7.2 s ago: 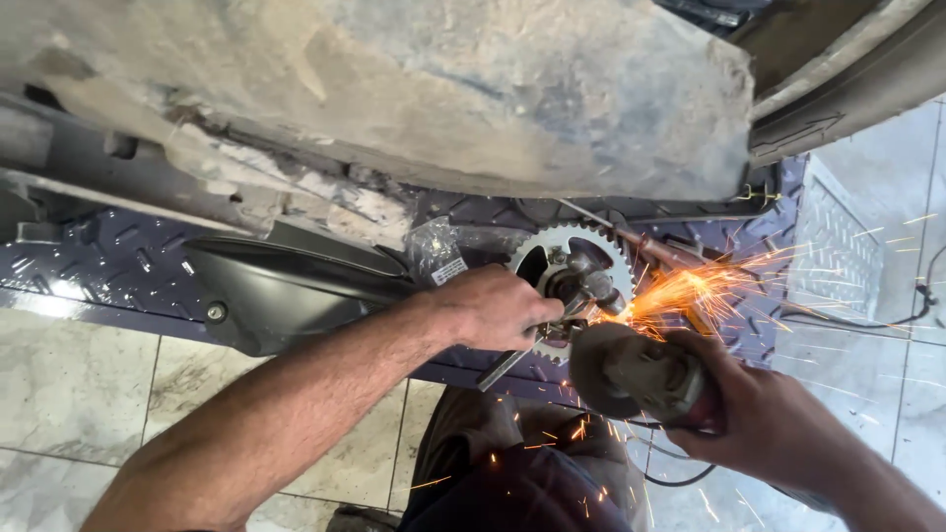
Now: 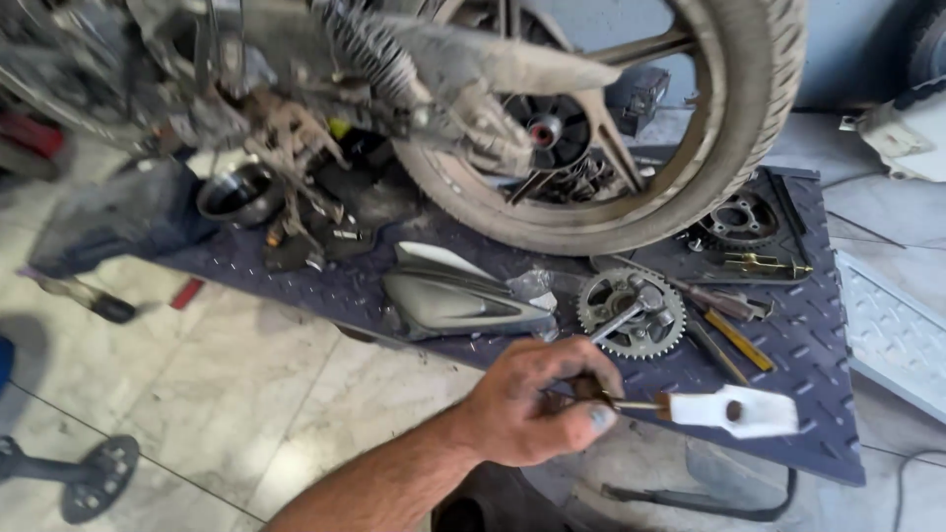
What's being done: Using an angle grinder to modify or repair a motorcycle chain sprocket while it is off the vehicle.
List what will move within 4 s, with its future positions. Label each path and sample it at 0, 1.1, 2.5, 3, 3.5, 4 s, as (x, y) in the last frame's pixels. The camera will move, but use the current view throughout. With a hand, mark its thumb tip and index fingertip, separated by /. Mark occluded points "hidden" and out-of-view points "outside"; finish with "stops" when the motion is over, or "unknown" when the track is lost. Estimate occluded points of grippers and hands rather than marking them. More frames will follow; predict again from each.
metal chain adjuster with threaded rod: (683, 408) (623, 270) (583, 230) (562, 199) (559, 211) (542, 213)
left hand: (601, 413)/(605, 396) (544, 281)/(546, 257) (526, 319)/(538, 318) (236, 184)/(222, 169) (201, 68)/(225, 56) (155, 85)/(180, 69)
right hand: outside/(871, 489) (609, 305)/(601, 302) (628, 242)/(628, 240) (592, 204)/(585, 211) (574, 212)/(566, 236) (558, 205)/(549, 228)

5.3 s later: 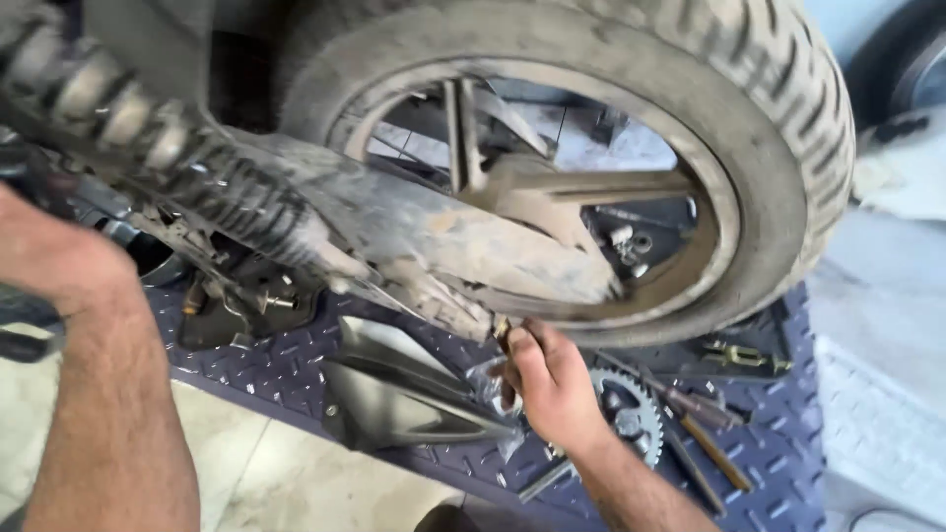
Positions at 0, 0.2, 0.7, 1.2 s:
left hand: outside/(27, 135) outside outside outside
right hand: (519, 326)/(506, 348) (511, 345)/(506, 369) (541, 327)/(529, 332) (521, 340)/(513, 374)

